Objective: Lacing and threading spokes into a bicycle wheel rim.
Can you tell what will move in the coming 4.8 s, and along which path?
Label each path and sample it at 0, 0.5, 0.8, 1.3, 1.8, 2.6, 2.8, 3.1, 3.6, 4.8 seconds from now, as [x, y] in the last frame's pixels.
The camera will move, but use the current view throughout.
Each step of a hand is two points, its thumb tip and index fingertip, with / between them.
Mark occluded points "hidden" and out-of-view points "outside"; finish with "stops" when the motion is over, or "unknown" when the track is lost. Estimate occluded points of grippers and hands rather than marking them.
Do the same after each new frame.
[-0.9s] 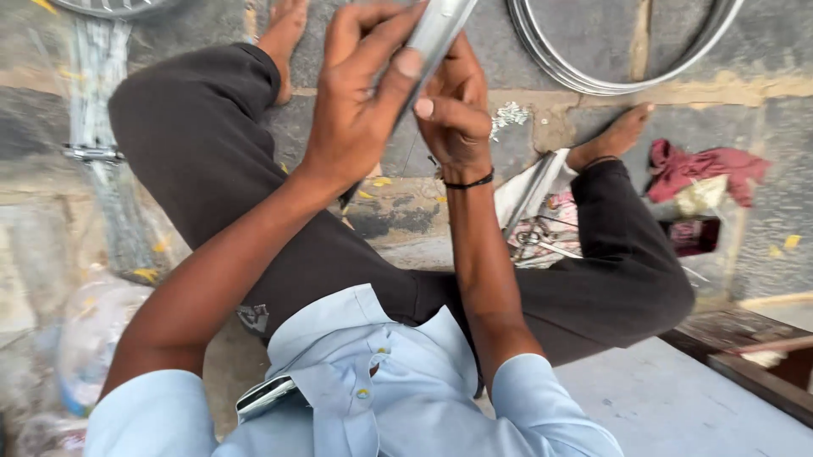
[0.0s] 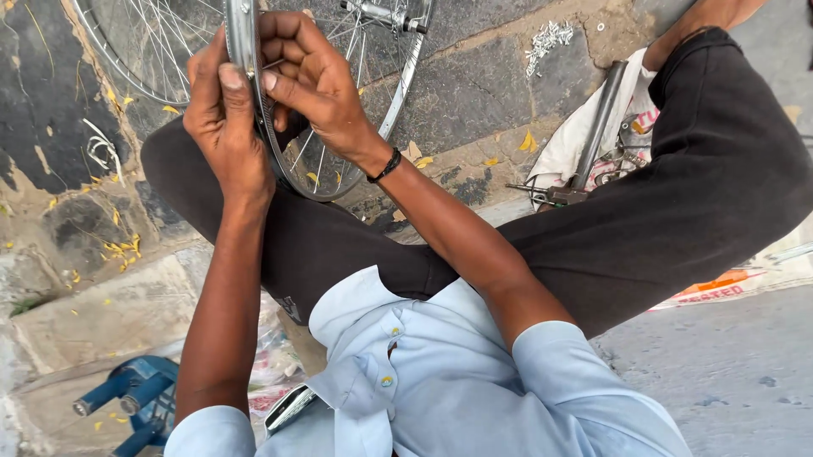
partly laced silver bicycle wheel: [328, 57] [332, 69] [331, 66] [334, 68] [339, 64] [352, 1] outside outside outside outside
left hand: [232, 75]/[233, 36] [235, 87]/[233, 45] [229, 83]/[225, 44] [230, 83]/[225, 41] [235, 83]/[232, 46] outside [381, 17]/outside outside outside [383, 54]/outside
right hand: [265, 75]/[254, 28] [273, 73]/[255, 70] [263, 80]/[249, 71] [272, 82]/[252, 75] [288, 91]/[269, 65] [411, 38]/[411, 37] outside outside/[435, 0] outside outside

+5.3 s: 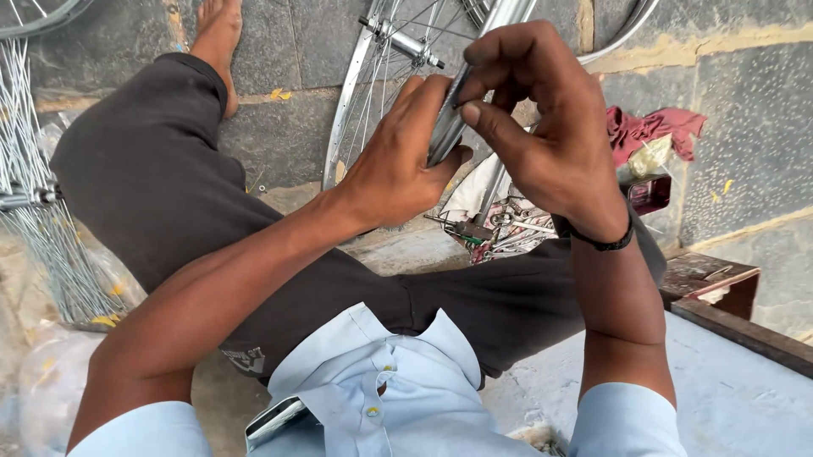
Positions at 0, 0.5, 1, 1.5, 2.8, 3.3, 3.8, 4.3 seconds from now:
partly laced silver bicycle wheel: [438, 70] [432, 73] [427, 58] [430, 65] [411, 83] [418, 78] [412, 79] [421, 77]
left hand: [469, 156]/[460, 95] [459, 105]/[450, 97] [441, 65]/[439, 12] [440, 65]/[443, 10] [374, 68]/[365, 31] [371, 61]/[359, 31] [386, 64]/[375, 19] [388, 70]/[371, 10]
right hand: [464, 111]/[480, 69] [477, 73]/[484, 47] [435, 86]/[410, 35] [436, 78]/[411, 38] [363, 75]/[332, 49] [384, 90]/[373, 42] [374, 61]/[328, 64] [379, 83]/[371, 56]

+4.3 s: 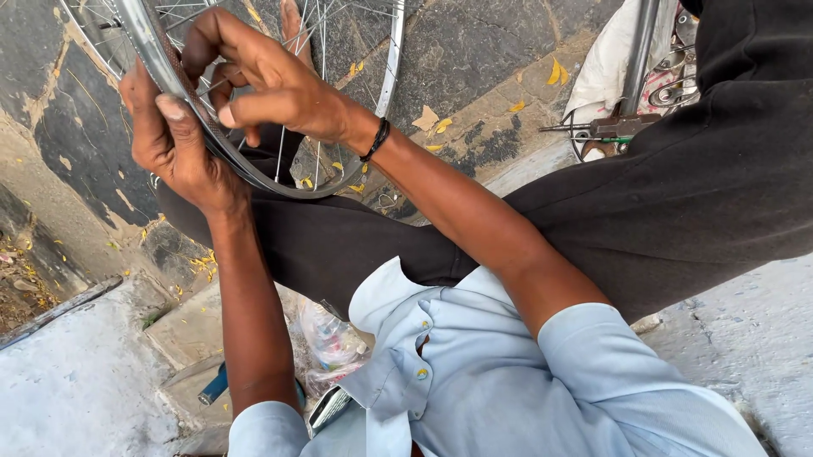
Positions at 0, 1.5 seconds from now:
left hand: [172, 99]/[156, 47] [187, 131]/[180, 123]
right hand: [206, 100]/[197, 77] [242, 74]/[261, 90]

